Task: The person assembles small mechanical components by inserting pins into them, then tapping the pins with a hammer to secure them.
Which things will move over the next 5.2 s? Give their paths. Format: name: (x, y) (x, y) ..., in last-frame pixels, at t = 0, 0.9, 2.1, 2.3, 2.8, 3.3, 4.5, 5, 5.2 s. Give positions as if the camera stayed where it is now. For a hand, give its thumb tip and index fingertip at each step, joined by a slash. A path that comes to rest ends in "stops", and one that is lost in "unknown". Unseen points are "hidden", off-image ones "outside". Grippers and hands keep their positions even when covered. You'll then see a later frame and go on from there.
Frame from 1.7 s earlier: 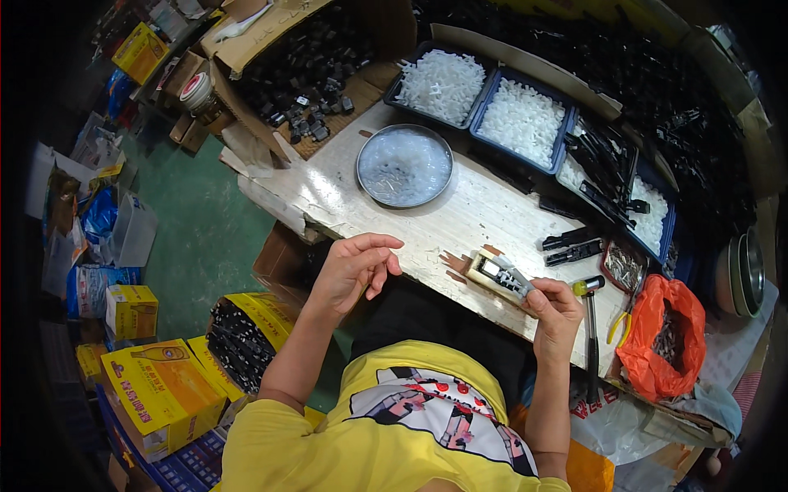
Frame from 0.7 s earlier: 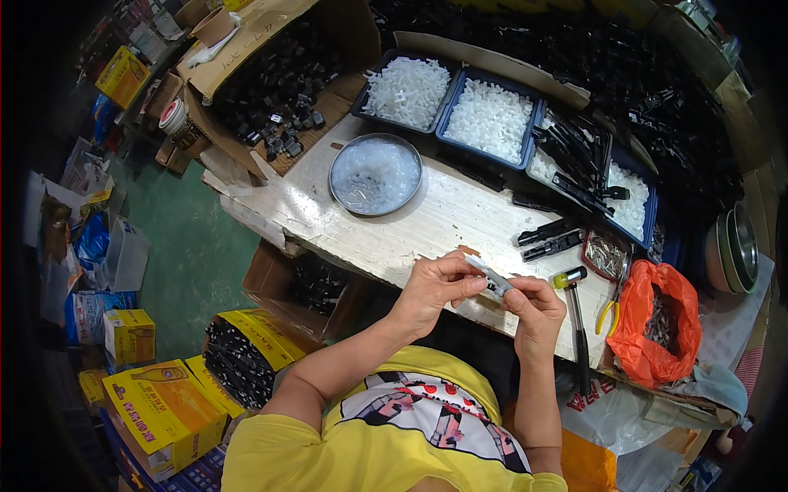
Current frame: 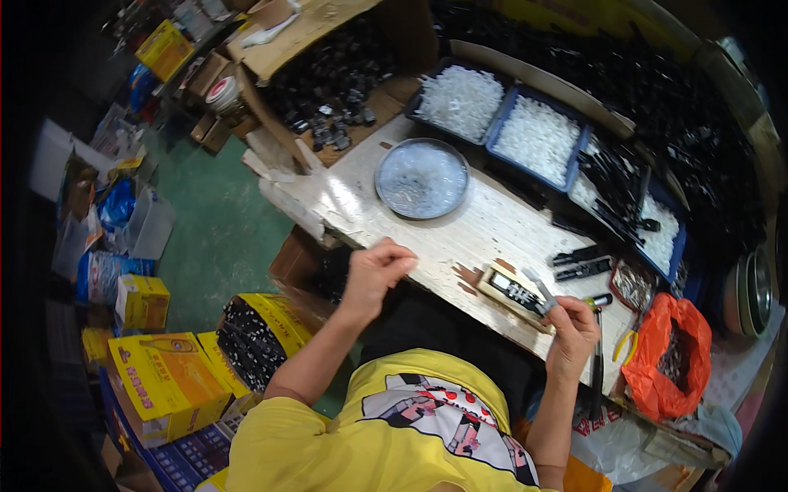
grey metal strip: (540, 288) (551, 290) (543, 297) (551, 309) (548, 312) (543, 309) hidden (533, 301) (533, 309)
left hand: (413, 263)/(414, 260) (314, 249)/(312, 234) (344, 291)/(352, 276) (428, 316)/(450, 305) (516, 303)/(526, 286) (514, 305)/(525, 285) (516, 283)/(511, 279) (507, 296)/(512, 297) (509, 298)/(514, 299)
right hand: (555, 308)/(558, 300) (564, 310)/(567, 301) (557, 315)/(560, 307) (558, 320)/(561, 311) (557, 326)/(558, 321) (548, 322)/(550, 319) (558, 306)/(559, 305) (539, 306)/(545, 310) (566, 298)/(567, 299)

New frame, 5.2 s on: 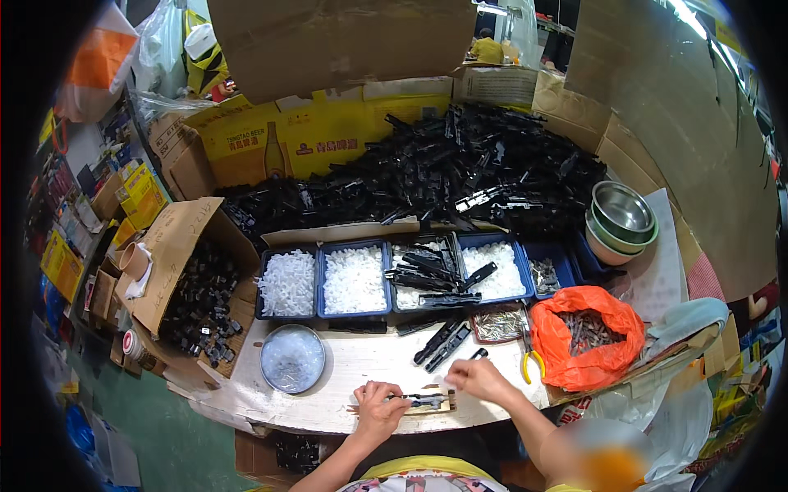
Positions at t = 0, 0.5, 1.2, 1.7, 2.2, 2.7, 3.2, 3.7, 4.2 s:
black plastic cover piece: (481, 273) (472, 287) (473, 335) (385, 404) (391, 404) (409, 401) (410, 401) (413, 401) (400, 402)
hammer with yellow and black head: (481, 358) (481, 358) (481, 358) (481, 358) (481, 358) (510, 391) (485, 417) (482, 419) (459, 401)
left hand: (406, 407)/(408, 406) (402, 415)/(405, 412) (398, 414)/(394, 401) (376, 414)/(368, 399) (387, 415)/(380, 395) (378, 412)/(407, 404) (392, 414)/(411, 402) (384, 408)/(405, 394) (386, 413)/(380, 380)
right hand: (448, 378)/(452, 376) (476, 271)/(491, 266) (463, 347)/(466, 325) (399, 411)/(391, 394) (406, 410)/(399, 386) (497, 385)/(498, 373) (454, 412)/(460, 407) (447, 415)/(462, 415) (417, 395)/(426, 394)

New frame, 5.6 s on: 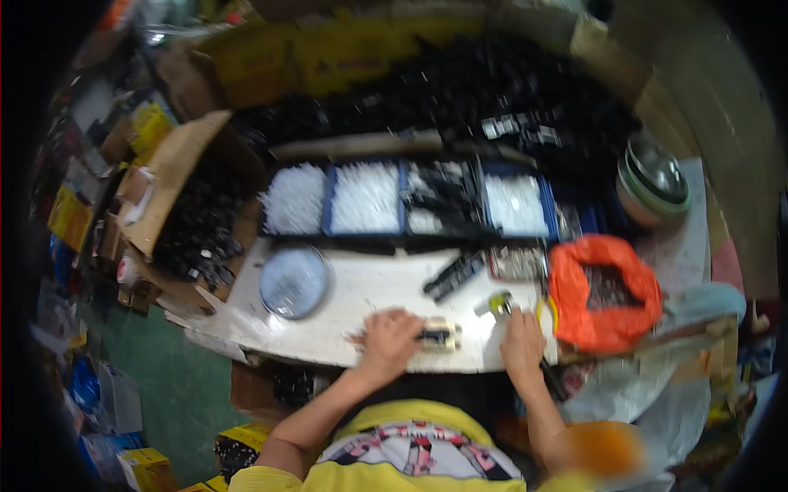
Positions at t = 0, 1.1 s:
black plastic housing with white inner parts: (432, 336) (400, 327)
black plastic cover piece: (430, 333) (393, 323)
hammer with yellow and black head: (527, 343) (525, 324)
left hand: (418, 346)/(423, 324) (399, 308)/(406, 298)
right hand: (514, 327)/(514, 316) (542, 311)/(549, 311)

